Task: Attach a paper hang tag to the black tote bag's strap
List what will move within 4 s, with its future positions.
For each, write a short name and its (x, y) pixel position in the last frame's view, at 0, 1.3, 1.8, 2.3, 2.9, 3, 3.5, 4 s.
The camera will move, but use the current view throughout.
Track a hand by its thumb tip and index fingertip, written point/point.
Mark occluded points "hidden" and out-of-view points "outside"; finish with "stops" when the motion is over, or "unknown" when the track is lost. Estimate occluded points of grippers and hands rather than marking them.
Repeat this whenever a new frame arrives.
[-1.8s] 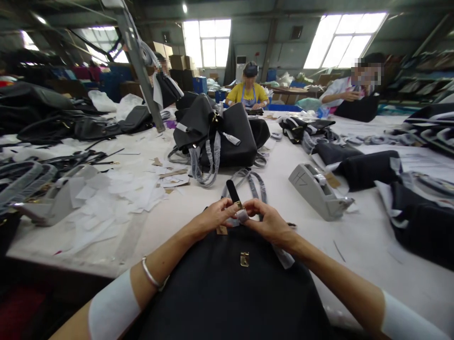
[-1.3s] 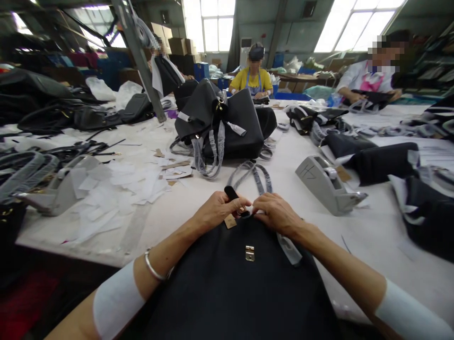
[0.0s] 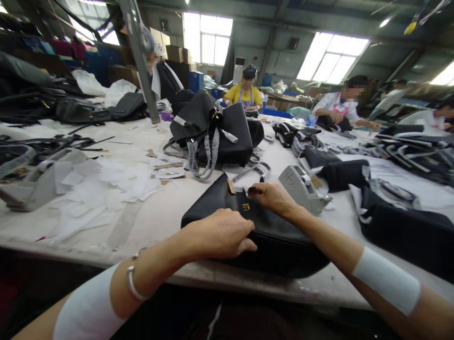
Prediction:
black tote bag: (255, 231) (257, 226) (259, 231) (256, 223) (244, 230) (244, 231) (299, 197) (283, 236)
left hand: (253, 248)/(246, 239) (242, 254)/(241, 234) (242, 260)/(241, 237) (228, 228)/(237, 210) (190, 225)/(194, 231) (185, 222)/(192, 226) (262, 254)/(265, 202) (254, 258)/(261, 247)
right hand: (251, 200)/(251, 201) (247, 215)/(249, 215) (247, 221)/(252, 217) (265, 194)/(262, 196) (258, 261)/(258, 253) (259, 254)/(264, 254) (298, 237)/(282, 222) (296, 306)/(283, 292)

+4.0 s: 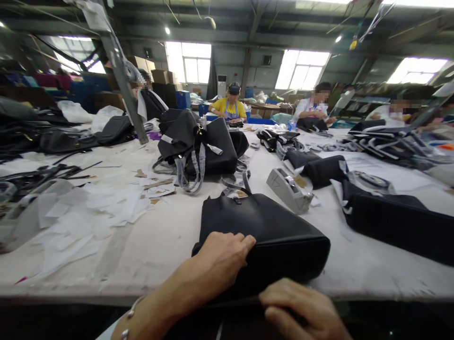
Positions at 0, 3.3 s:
black tote bag: (262, 236) (239, 221)
right hand: (277, 301)/(265, 290) (104, 300)/(80, 287)

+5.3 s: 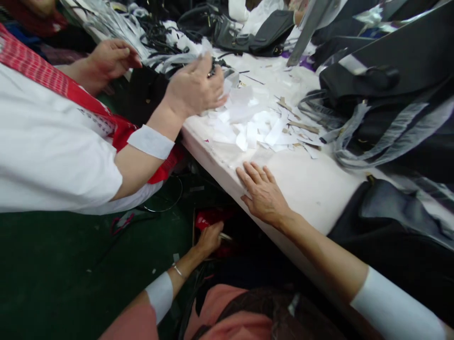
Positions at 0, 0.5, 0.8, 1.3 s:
red fabric shopping bag with contents: (216, 231) (202, 313) hidden outside
left hand: (217, 237)/(223, 237) (178, 273)/(178, 285) unknown
right hand: (245, 197)/(238, 170) (247, 207)/(240, 191) (251, 263)/(242, 231) unknown

